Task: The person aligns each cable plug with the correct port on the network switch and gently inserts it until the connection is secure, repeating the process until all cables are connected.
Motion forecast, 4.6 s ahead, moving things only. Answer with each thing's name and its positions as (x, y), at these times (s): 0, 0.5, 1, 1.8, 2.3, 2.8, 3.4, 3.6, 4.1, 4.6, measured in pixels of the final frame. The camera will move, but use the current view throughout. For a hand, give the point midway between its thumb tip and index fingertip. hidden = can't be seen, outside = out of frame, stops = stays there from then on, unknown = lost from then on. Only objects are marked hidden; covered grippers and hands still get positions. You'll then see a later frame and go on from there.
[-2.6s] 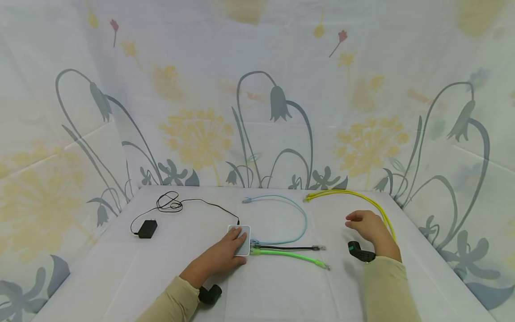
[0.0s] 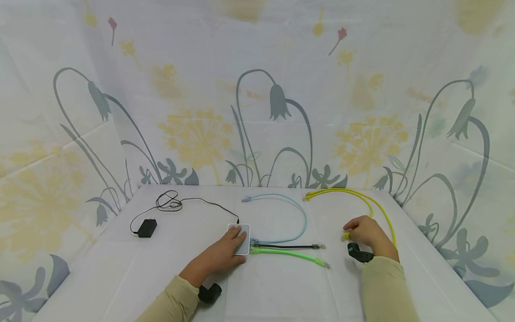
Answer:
yellow ethernet cable: (363, 199) (364, 202) (364, 204) (361, 207) (360, 210) (357, 212) (354, 214) (352, 215) (350, 217) (349, 219)
right hand: (349, 232) (334, 230) (331, 230) (318, 223) (309, 224) (301, 227) (293, 229) (290, 228) (284, 230) (279, 231)

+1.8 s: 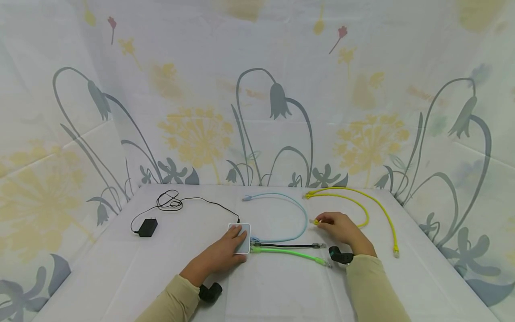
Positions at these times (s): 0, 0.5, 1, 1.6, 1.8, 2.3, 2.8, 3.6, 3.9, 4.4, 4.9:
yellow ethernet cable: (362, 207) (360, 210) (358, 212) (355, 213) (353, 214) (350, 216) (349, 218) (345, 219) (344, 220) (342, 221) (340, 222)
right hand: (318, 222) (309, 223) (301, 226) (294, 228) (291, 228) (284, 229) (279, 231) (272, 231) (269, 232) (265, 232) (262, 233)

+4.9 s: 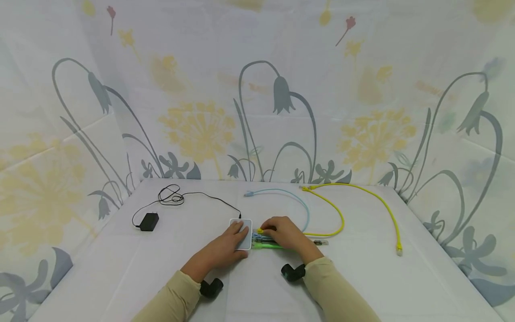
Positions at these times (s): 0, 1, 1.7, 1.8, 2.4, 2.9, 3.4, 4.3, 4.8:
right hand: (264, 230) (261, 229) (260, 229) (260, 229) (259, 229) (260, 229) (261, 229) (279, 227) (287, 226)

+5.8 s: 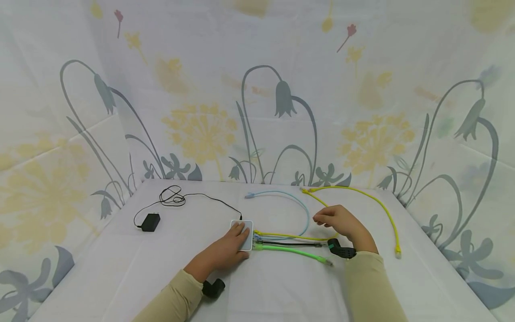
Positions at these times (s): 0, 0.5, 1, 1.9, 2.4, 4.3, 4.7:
right hand: (316, 217) (332, 215) (345, 211) (368, 215) (379, 219) (351, 235) (347, 236)

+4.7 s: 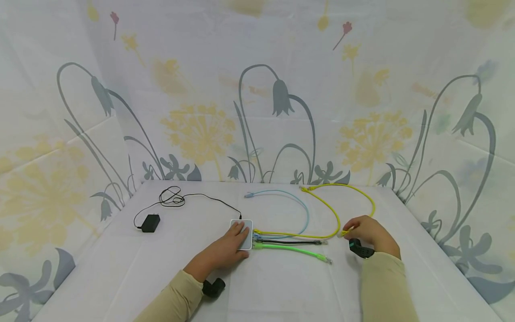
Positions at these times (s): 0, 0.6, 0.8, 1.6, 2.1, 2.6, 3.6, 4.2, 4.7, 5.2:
yellow ethernet cable: (369, 197) (369, 196) (367, 196) (360, 197) (352, 198) (347, 201) (341, 204) (338, 205) (337, 205) (334, 206)
right hand: (346, 233) (347, 221) (344, 215) (329, 202) (314, 205) (302, 210) (286, 219) (278, 223) (274, 222) (268, 223)

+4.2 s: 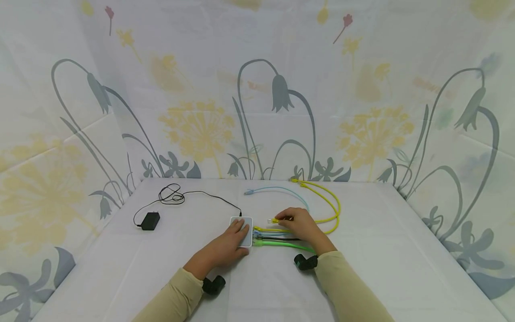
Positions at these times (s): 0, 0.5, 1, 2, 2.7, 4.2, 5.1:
right hand: (278, 220) (275, 219) (268, 220) (264, 223) stops

